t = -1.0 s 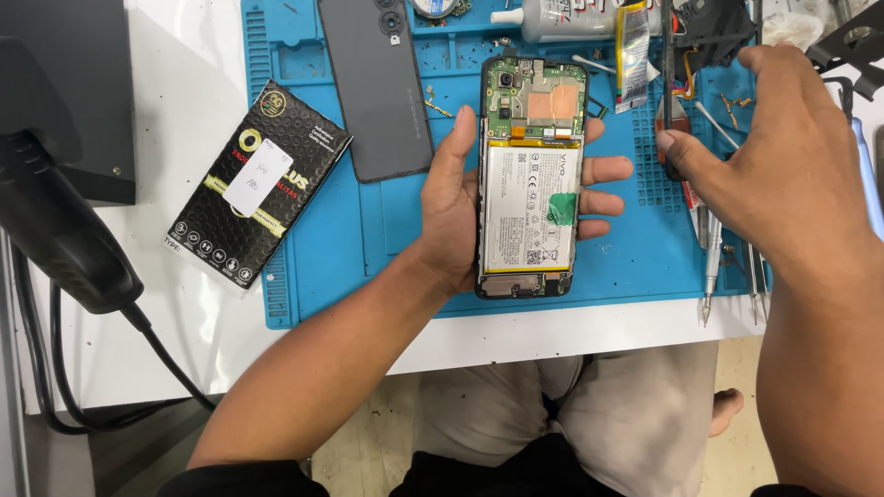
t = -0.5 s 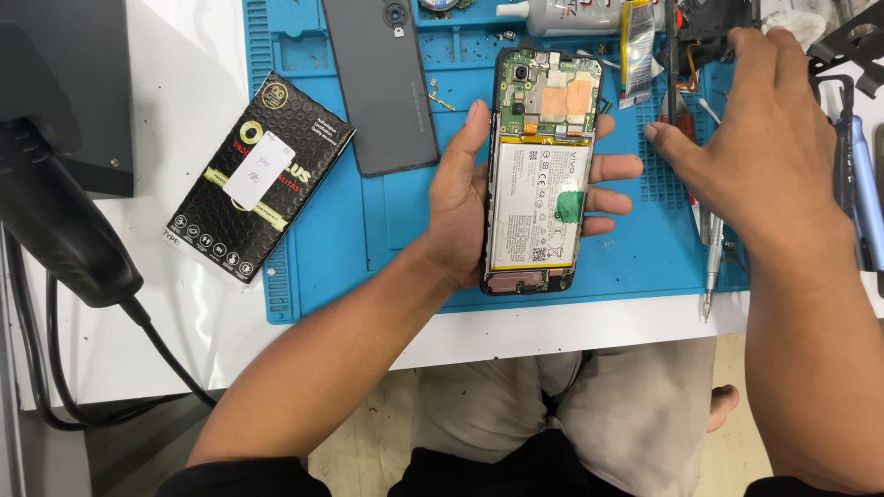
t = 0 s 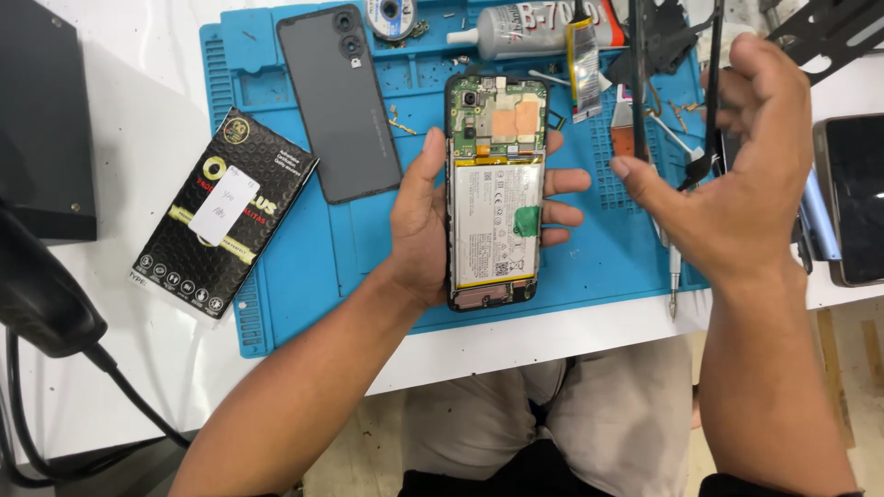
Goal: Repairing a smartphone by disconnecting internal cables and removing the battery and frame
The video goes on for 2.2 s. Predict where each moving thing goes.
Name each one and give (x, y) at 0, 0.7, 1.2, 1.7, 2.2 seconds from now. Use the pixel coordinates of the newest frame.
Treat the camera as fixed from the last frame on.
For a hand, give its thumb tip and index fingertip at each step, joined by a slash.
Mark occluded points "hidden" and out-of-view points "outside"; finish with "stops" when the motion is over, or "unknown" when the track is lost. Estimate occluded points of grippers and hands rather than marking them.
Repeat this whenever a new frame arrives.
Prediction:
black plastic phone frame: (675, 72) (660, 110) (660, 109) (659, 117) (655, 119)
right hand: (620, 156)/(738, 48) (607, 226)/(747, 116) (607, 223)/(731, 121) (608, 229)/(729, 131) (607, 234)/(721, 138)

